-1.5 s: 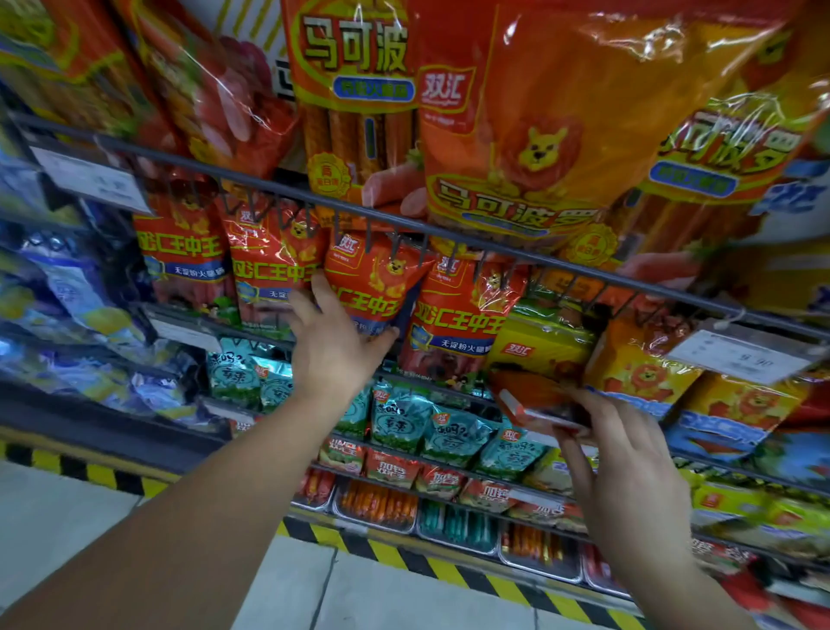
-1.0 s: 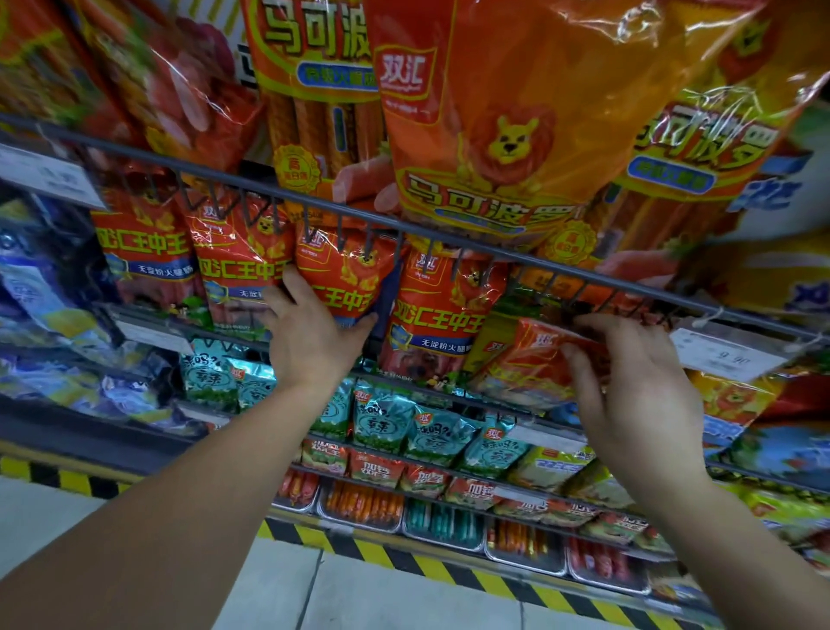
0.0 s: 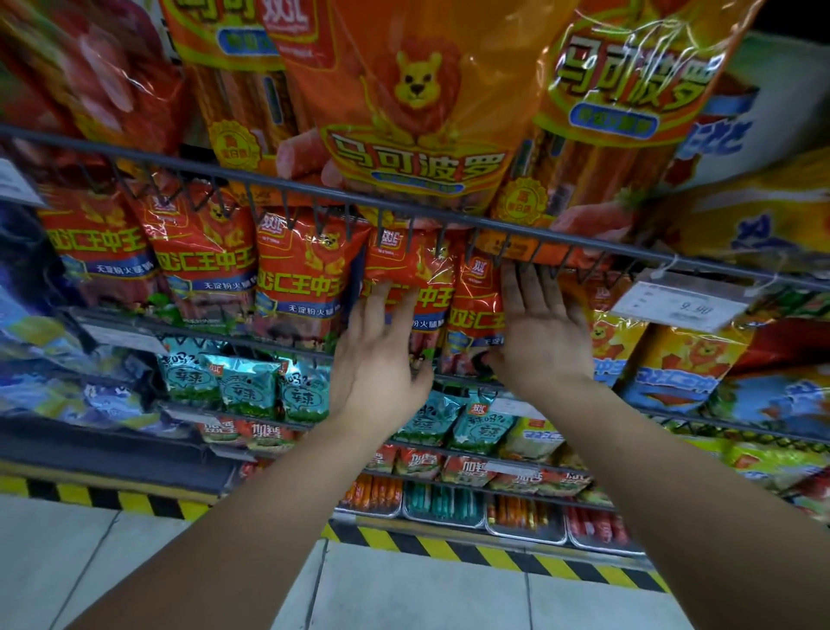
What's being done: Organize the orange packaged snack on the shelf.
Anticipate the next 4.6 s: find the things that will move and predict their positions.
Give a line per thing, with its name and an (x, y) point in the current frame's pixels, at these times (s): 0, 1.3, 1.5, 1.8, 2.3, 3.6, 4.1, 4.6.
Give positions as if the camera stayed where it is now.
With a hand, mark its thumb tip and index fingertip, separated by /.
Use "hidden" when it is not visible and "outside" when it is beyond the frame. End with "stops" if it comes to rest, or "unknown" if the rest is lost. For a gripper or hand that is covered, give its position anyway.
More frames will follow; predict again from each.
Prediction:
red ham sausage pack: (482, 318) (464, 322) (464, 322) (464, 322) (464, 322) (464, 322) hidden hidden
small orange and blue sausage pack: (772, 403) (772, 403) (792, 382) (786, 380) (814, 365) outside outside outside
left hand: (424, 358)/(406, 291) (723, 410)/(701, 336) (738, 384)/(674, 317) (731, 379)/(659, 320) (718, 380)/(665, 319) (829, 400)/outside outside outside
right hand: (486, 338)/(512, 255) (800, 432)/outside (788, 400)/(816, 412) (757, 383)/(824, 404) (741, 390)/outside outside outside outside

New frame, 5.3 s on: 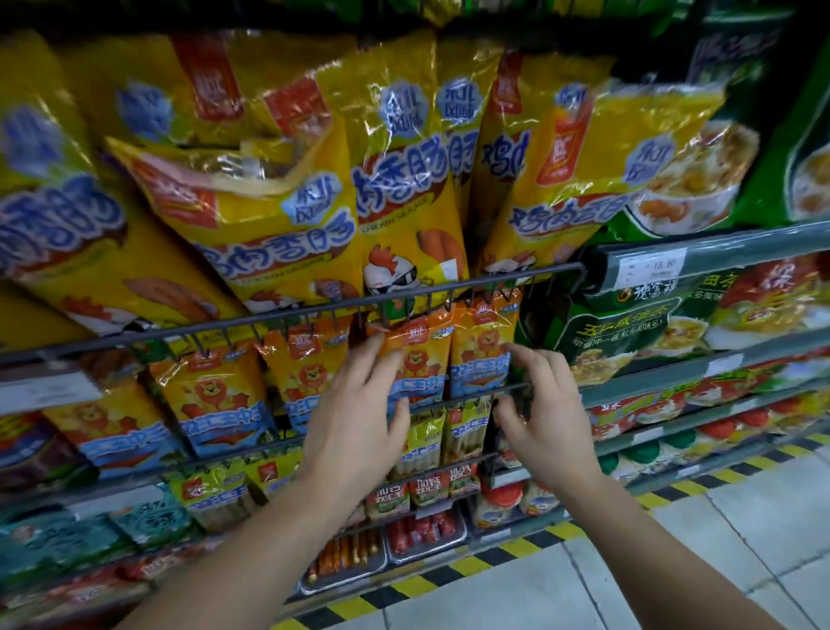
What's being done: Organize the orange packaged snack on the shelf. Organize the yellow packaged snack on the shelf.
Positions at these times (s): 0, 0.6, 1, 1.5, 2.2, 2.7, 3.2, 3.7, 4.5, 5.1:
yellow chicken sausage pack: (590, 188) (590, 188) (569, 174) (552, 165) (551, 171) stops
yellow chicken sausage pack: (405, 182) (405, 182) (391, 185) (435, 180) stops
yellow chicken sausage pack: (266, 221) (266, 221) (266, 221) (266, 221) (268, 199) (273, 209) (275, 191) (279, 185) (283, 181) (278, 186)
left hand: (406, 393)/(401, 343) (433, 355)/(407, 269) (452, 314)/(401, 205) (432, 297)/(465, 204) (364, 307)/(378, 248) (277, 277)/(236, 208) (253, 254)/(239, 175) (237, 227)/(241, 163) (255, 215)/(243, 171) (248, 267)/(216, 197)
right hand: (502, 391)/(507, 344) (531, 309)/(557, 216) (528, 284)/(559, 159) (499, 246)/(541, 127) (523, 261)/(539, 170) (438, 257)/(447, 184) (311, 301)/(335, 163) (307, 266)/(347, 161) (321, 244)/(360, 153) (302, 246)/(357, 160)

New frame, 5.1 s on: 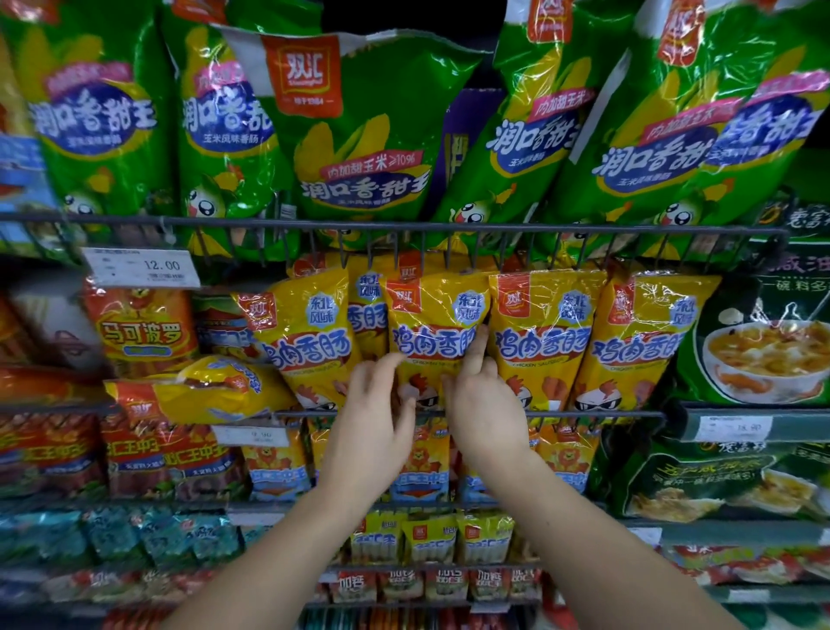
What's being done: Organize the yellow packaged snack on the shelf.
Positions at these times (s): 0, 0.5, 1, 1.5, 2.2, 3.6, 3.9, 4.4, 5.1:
yellow chicken sausage pack: (307, 344) (307, 344) (310, 342) (338, 343) (353, 344) (339, 334) (335, 336) (315, 342) (317, 343)
yellow chicken sausage pack: (205, 392) (205, 392) (212, 387) (243, 347) (260, 339) (249, 334) (241, 343) stops
left hand: (414, 392)/(404, 347) (294, 469)/(278, 454) (233, 415)/(213, 400) (236, 350)/(199, 373) (254, 326)/(209, 347) (260, 400)/(274, 345) (210, 433)/(222, 392) (118, 446)/(121, 407) (32, 397)/(22, 348)
right hand: (441, 372)/(488, 321) (461, 384)/(489, 364) (324, 386)/(362, 331) (345, 358)/(381, 337) (355, 352)/(405, 340) (305, 387)/(299, 324) (287, 399)/(288, 334) (261, 403)/(266, 350) (127, 391)/(155, 353)

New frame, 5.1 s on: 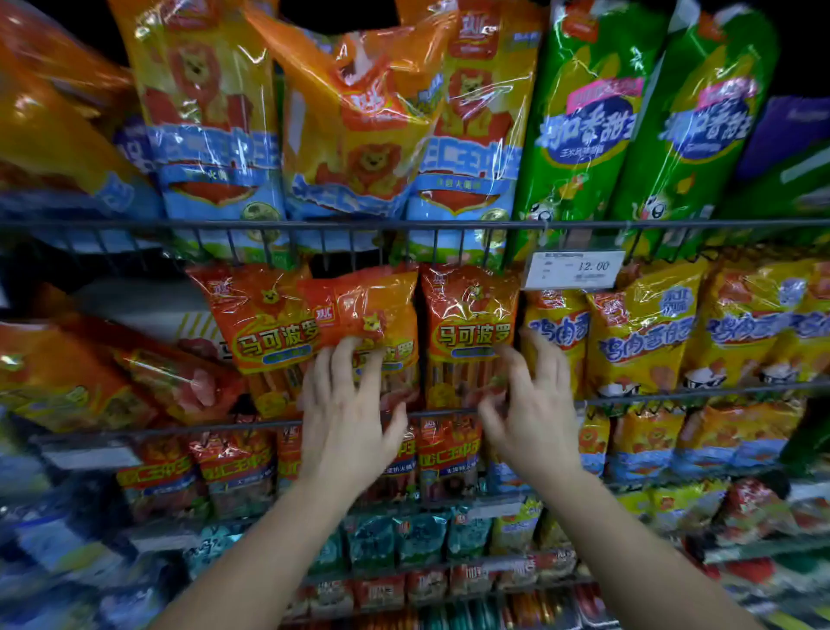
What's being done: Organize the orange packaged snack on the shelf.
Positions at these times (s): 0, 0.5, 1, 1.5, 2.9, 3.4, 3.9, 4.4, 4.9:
orange Marco Polo sausage pack: (367, 338) (367, 321) (383, 322) (384, 326) (380, 341) (385, 339) (387, 337) (388, 337) (378, 340)
left hand: (398, 404)/(371, 357) (418, 372)/(380, 297) (417, 366)/(409, 293) (412, 380)/(410, 299) (394, 356)/(365, 330) (401, 352)/(375, 337) (378, 358)/(345, 336) (411, 384)/(391, 310) (281, 404)/(255, 364)
right hand: (492, 391)/(506, 353) (429, 370)/(457, 309) (425, 380)/(456, 309) (432, 386)/(462, 313) (458, 387)/(466, 319) (458, 386)/(467, 320) (462, 386)/(466, 320) (462, 388)/(466, 321) (398, 372)/(424, 317)

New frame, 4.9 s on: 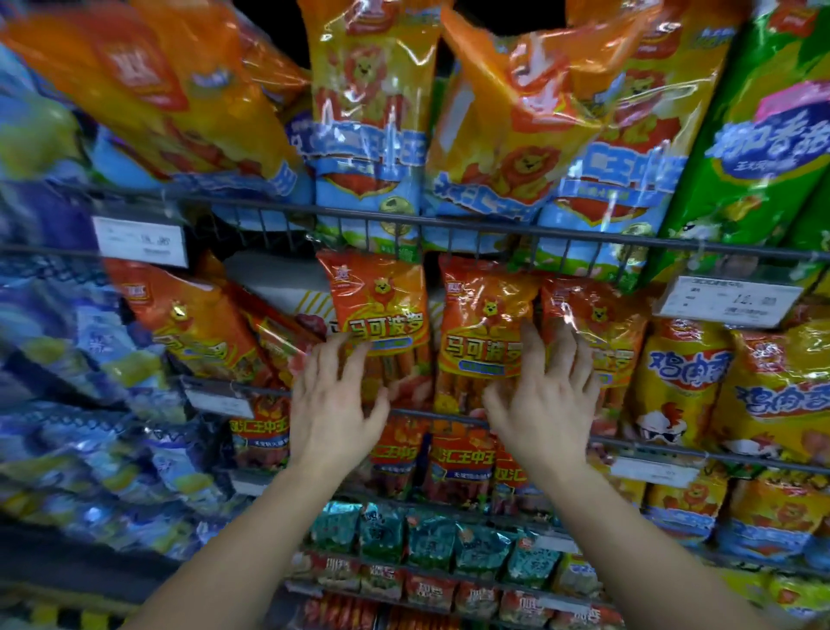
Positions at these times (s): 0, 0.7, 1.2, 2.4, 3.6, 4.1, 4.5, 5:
orange Marco Polo sausage pack: (381, 327) (378, 321) (403, 327) (389, 333) stops
orange Marco Polo sausage pack: (279, 335) (279, 335) (279, 335) (278, 347) (300, 313) (315, 321) (290, 316) (285, 322)
orange Marco Polo sausage pack: (192, 327) (172, 319) (187, 313) (191, 314) (218, 305) (224, 307) (200, 306) (199, 305)
left hand: (381, 390)/(362, 348) (232, 360)/(188, 338) (239, 350)/(191, 329) (235, 346)/(191, 316) (245, 320)/(211, 291) (256, 321)/(219, 286) (234, 340)/(214, 309) (177, 246)/(145, 210)
right hand: (498, 380)/(533, 329) (338, 346)/(357, 282) (362, 336)/(375, 283) (274, 331)/(281, 278) (310, 325)/(341, 288) (318, 346)/(351, 328) (301, 354)/(343, 316) (269, 280)/(296, 251)

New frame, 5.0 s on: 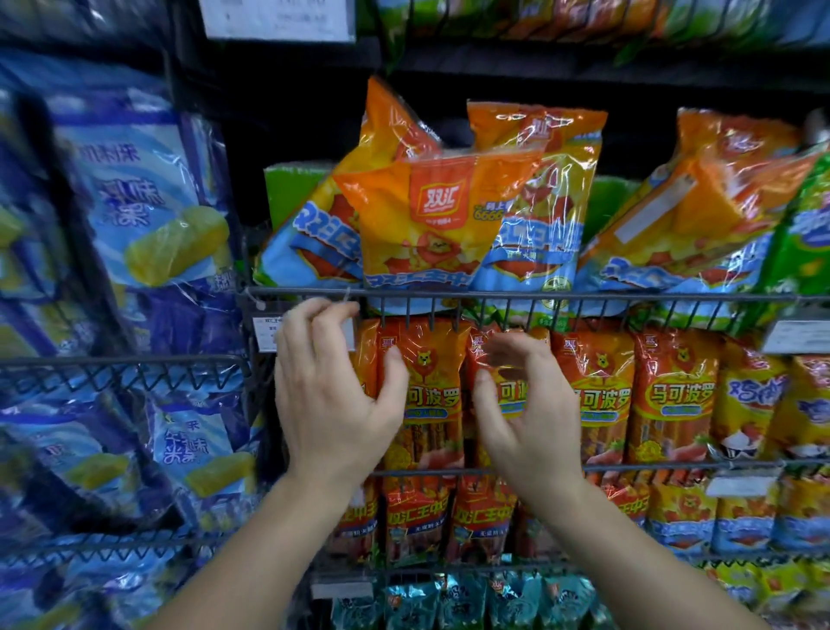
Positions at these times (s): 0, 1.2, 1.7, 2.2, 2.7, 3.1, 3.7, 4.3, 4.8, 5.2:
large orange and blue lion sausage bag: (331, 214) (303, 199) (298, 199) (296, 182) (312, 193) stops
large orange and blue lion sausage bag: (434, 227) (399, 196) (406, 200) (415, 193) (424, 192) stops
large orange and blue lion sausage bag: (694, 227) (694, 227) (694, 227) (694, 227) (694, 227) (651, 238) (630, 239) (613, 221) (601, 226) (588, 233)
left hand: (391, 343)/(348, 310) (304, 191)/(288, 191) (297, 195)/(272, 174) (341, 226)/(281, 171) (538, 233)/(514, 159) (564, 236)/(499, 158) (573, 229)/(472, 150) (574, 227)/(471, 140) (577, 227)/(480, 153) (549, 228)/(474, 163)
right hand: (482, 365)/(490, 334) (404, 195)/(457, 113) (404, 206)/(452, 141) (415, 258)/(473, 174) (574, 278)/(604, 242) (682, 276)/(785, 212) (654, 271)/(703, 198) (649, 211)/(673, 165) (640, 212)/(716, 151) (624, 206)/(693, 144)

